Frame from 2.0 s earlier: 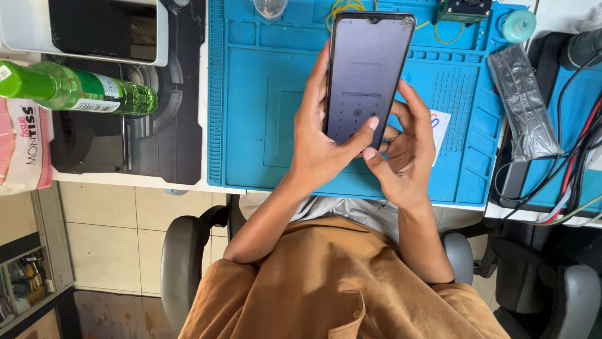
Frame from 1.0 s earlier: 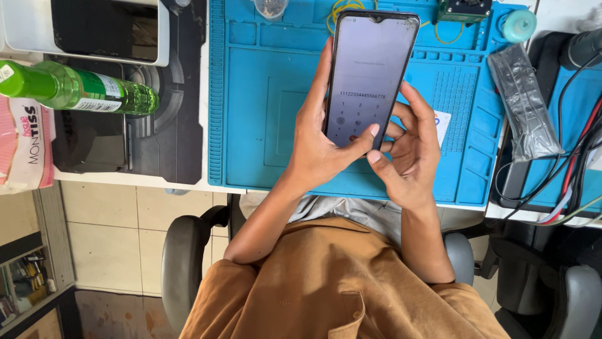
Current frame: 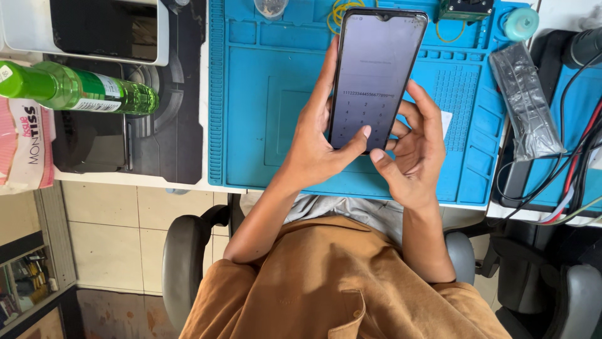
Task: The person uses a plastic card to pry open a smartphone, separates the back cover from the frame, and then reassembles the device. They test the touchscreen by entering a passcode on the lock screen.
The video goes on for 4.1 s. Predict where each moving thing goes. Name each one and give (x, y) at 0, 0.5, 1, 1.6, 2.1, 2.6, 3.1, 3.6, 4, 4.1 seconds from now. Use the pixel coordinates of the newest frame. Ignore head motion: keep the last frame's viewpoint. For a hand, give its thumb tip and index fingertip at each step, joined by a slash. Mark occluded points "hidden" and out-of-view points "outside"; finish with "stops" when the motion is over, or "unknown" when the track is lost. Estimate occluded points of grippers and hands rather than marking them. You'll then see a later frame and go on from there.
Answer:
smartphone: (375, 81) (373, 81) (375, 78) (375, 79) (374, 80) (363, 81) (357, 82) (372, 75) (390, 121) (390, 130)
left hand: (367, 131)/(330, 48) (374, 132)/(327, 48) (350, 148)/(328, 52) (352, 148)/(328, 52) (352, 147)/(328, 53) (362, 129)/(319, 52) (355, 144)/(317, 52) (360, 119)/(337, 73) (375, 160)/(383, 121) (376, 166)/(392, 110)
right hand: (373, 148)/(413, 87) (375, 148)/(411, 87) (367, 151)/(421, 80) (367, 153)/(419, 82) (373, 152)/(416, 87) (372, 153)/(407, 100) (371, 154)/(399, 97) (351, 139)/(399, 75) (361, 157)/(391, 96) (363, 160)/(393, 101)

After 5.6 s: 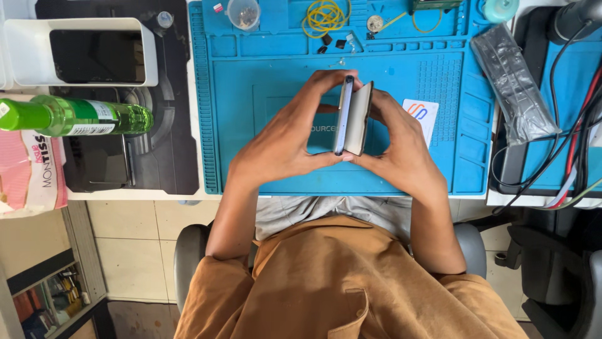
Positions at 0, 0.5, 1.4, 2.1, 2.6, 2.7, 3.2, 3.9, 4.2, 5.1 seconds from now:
smartphone: (353, 117) (349, 117) (333, 116) (334, 116) (336, 119) (339, 119) (346, 121) (358, 125) (352, 126) (352, 124)
white plastic pry card: (419, 123) (417, 128) (441, 107) (420, 110) (423, 109) (426, 108) (417, 90) (392, 107) (381, 124) (373, 147)
left hand: (351, 156)/(347, 72) (350, 157)/(351, 69) (338, 159)/(342, 70) (337, 160)/(340, 71) (338, 163)/(344, 74) (339, 163)/(347, 75) (344, 163)/(358, 79) (349, 163)/(366, 83) (351, 162)/(365, 84) (345, 165)/(364, 87)
right hand: (338, 154)/(360, 89) (412, 149)/(428, 94) (418, 111)/(424, 101) (397, 109)/(402, 97) (399, 118)/(400, 95) (404, 115)/(404, 89) (420, 73)/(404, 47) (399, 98)/(382, 92) (400, 110)/(385, 110) (408, 116)/(372, 121)

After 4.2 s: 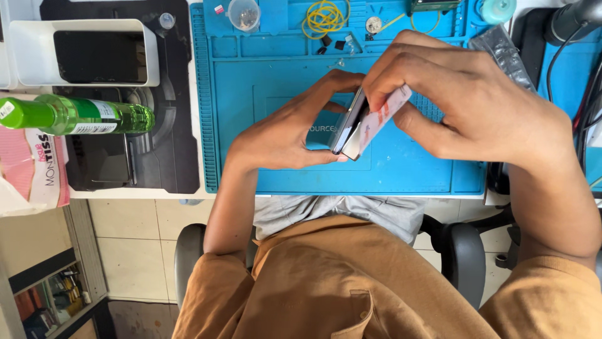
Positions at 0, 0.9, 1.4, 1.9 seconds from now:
white plastic pry card: (376, 118) (375, 142) (376, 149) (387, 150)
right hand: (397, 105)/(382, 105) (406, 112)/(369, 116) (401, 117)/(372, 123) (410, 120)/(375, 126)

